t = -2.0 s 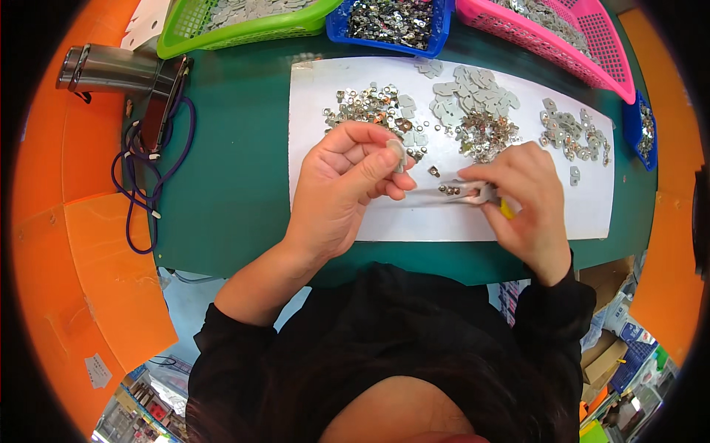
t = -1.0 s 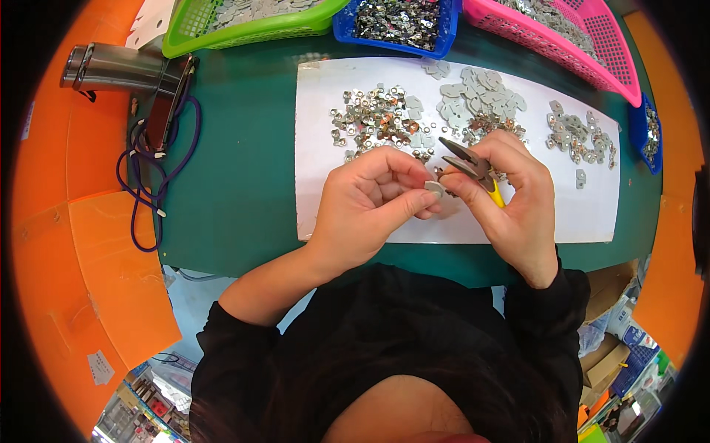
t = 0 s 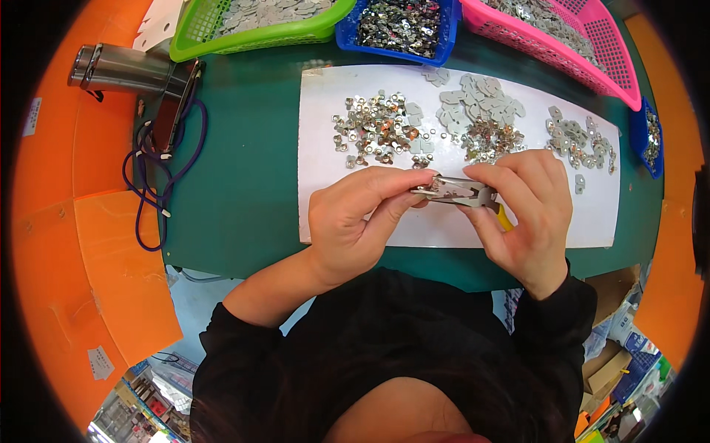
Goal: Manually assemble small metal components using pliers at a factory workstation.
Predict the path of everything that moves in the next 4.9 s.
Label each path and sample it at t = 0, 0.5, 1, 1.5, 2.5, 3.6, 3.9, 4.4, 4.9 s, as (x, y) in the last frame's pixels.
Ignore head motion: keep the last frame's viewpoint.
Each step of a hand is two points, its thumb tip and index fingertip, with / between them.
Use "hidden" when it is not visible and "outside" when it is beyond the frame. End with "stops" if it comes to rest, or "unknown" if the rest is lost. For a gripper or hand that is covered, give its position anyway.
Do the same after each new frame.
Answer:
yellow-handled needle-nose pliers: (481, 196) (477, 193) (480, 198) (479, 237) (455, 224) (476, 215) stops
small flat grey plate: (423, 192) (419, 184) (422, 190) (428, 204) (406, 201) (428, 211) stops
small shiny metal clip: (433, 184) (427, 179) (428, 189) (434, 206) hidden hidden hidden hidden hidden
left hand: (413, 192)/(428, 168) (410, 186)/(422, 163) (408, 184)/(419, 177) (412, 193)/(419, 197) (400, 194)/(400, 202) (418, 206)/(417, 211) (418, 200)/(416, 211) stops
right hand: (480, 199)/(481, 173) (469, 199)/(472, 173) (482, 207)/(483, 178) (477, 239)/(476, 252) (451, 235)/(460, 243) (477, 225)/(492, 226) stops

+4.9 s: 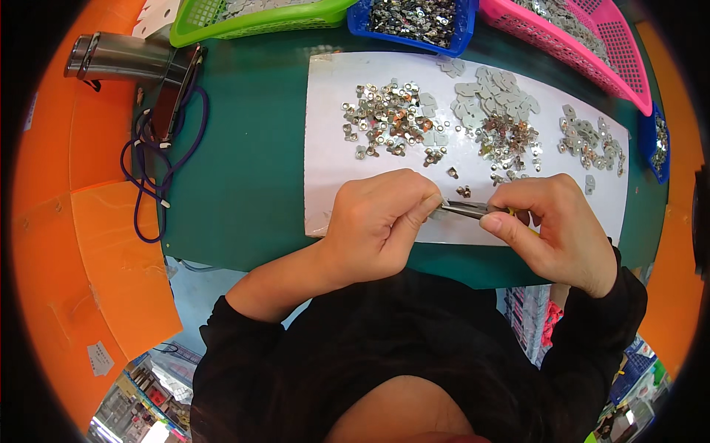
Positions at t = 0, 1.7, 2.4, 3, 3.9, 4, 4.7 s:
yellow-handled needle-nose pliers: (486, 212) (521, 204) (474, 217) (473, 262) (531, 250) (530, 251) (510, 221)
small flat grey plate: (439, 203) (426, 191) (414, 161) (437, 165) (480, 195) (481, 197) (461, 187)
small shiny metal clip: hidden (467, 193) (465, 194) (462, 246) hidden hidden (465, 183)
left hand: (428, 194)/(425, 206) (413, 183)/(413, 190) (394, 144)/(408, 158) (415, 155)/(429, 169) (459, 190)/(479, 205) (459, 191)/(479, 207) (442, 188)/(452, 188)
right hand: (486, 224)/(503, 225) (499, 213)/(514, 194) (485, 219)/(478, 195) (469, 246)/(470, 236) (488, 200)/(502, 200) (483, 204)/(499, 202) (458, 216)/(469, 190)

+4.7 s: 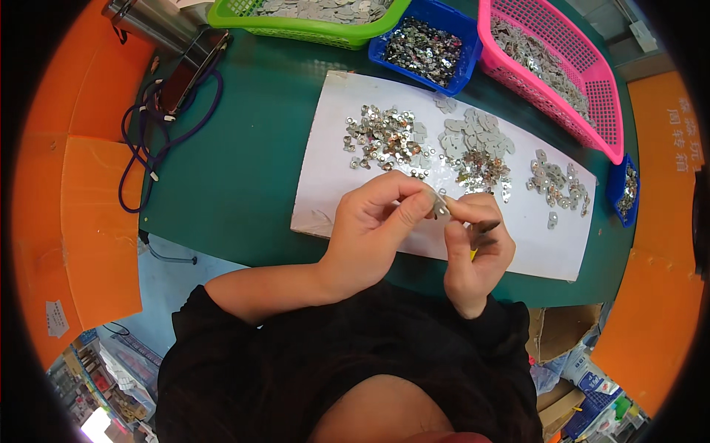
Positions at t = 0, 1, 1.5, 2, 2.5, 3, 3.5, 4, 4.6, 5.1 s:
yellow-handled needle-nose pliers: (477, 236) (464, 234) (465, 229) (472, 220) (444, 235) (437, 230) (452, 221) (445, 220) stops
small flat grey plate: (438, 203) (412, 233) (412, 230) (405, 205) (406, 203) (398, 201) (408, 192) (405, 191) stops
small shiny metal clip: (443, 198) (421, 228) (421, 226) (412, 203) (413, 207) (406, 206) (417, 200) (414, 197) (413, 198) hidden
left hand: (423, 200)/(431, 203) (404, 227)/(425, 213) (406, 220)/(419, 205) (400, 204)/(411, 197) (402, 203)/(405, 205) (399, 204)/(398, 204) (403, 195)/(404, 201) stops
right hand: (432, 229)/(445, 205) (476, 232)/(467, 196) (465, 237)/(470, 195) (467, 232)/(473, 200) (450, 224)/(439, 270) (439, 238)/(443, 245) (449, 232)/(455, 234) (447, 225)/(451, 235) (445, 225)/(449, 236) (435, 225)/(442, 234)

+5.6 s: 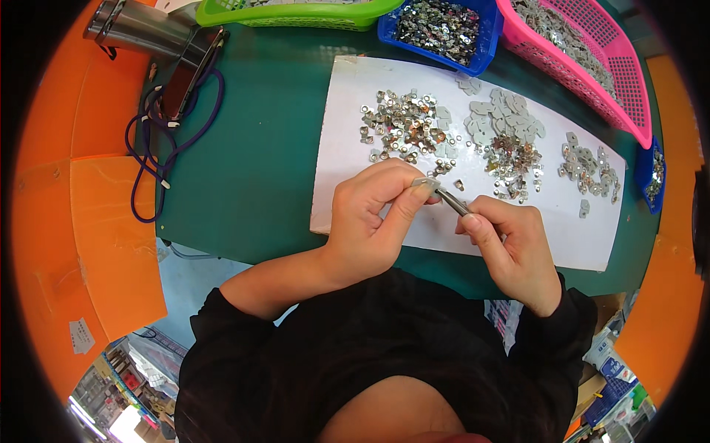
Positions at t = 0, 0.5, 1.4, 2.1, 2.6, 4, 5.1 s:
yellow-handled needle-nose pliers: (465, 212) (559, 189) (561, 238) (512, 195) (514, 204) (515, 192) (510, 206)
small flat grey plate: (426, 184) (545, 158) hidden (575, 208) stops
small flat grey plate: hidden hidden (475, 125) (478, 181) (448, 183) (442, 175) (449, 199)
small shiny metal clip: hidden hidden hidden hidden hidden (482, 179) (454, 193)
left hand: (423, 186)/(428, 197) (434, 195)/(443, 185) (468, 128)/(463, 112) (455, 201)/(460, 191) (444, 193)/(447, 164) (436, 168)/(437, 156) (449, 208)/(461, 180)
right hand: (463, 219)/(470, 234) (564, 200)/(558, 208) (541, 230)/(550, 217) (484, 193)/(490, 191) (488, 201)/(490, 188) (495, 191)/(505, 183) (459, 201)/(466, 201)

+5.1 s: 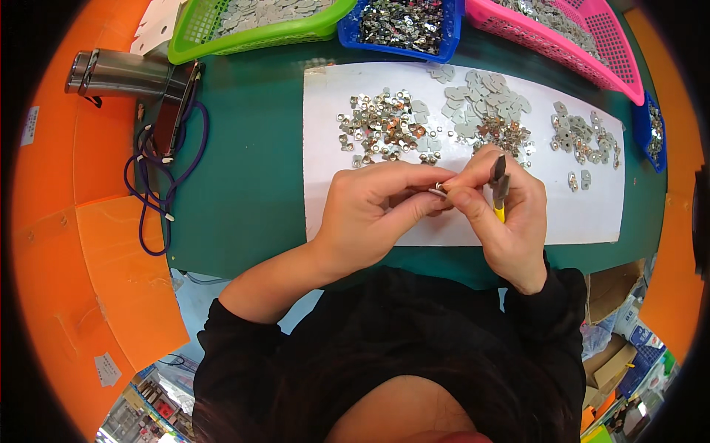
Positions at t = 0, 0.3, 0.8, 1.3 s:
yellow-handled needle-nose pliers: (500, 190) (502, 195) (495, 199) (483, 204)
left hand: (439, 202)/(446, 171) (408, 184)/(433, 168) (417, 189)/(438, 173) (416, 190)/(427, 182)
right hand: (446, 193)/(455, 192) (487, 205)/(493, 170) (499, 203)/(495, 167) (477, 210)/(480, 179)

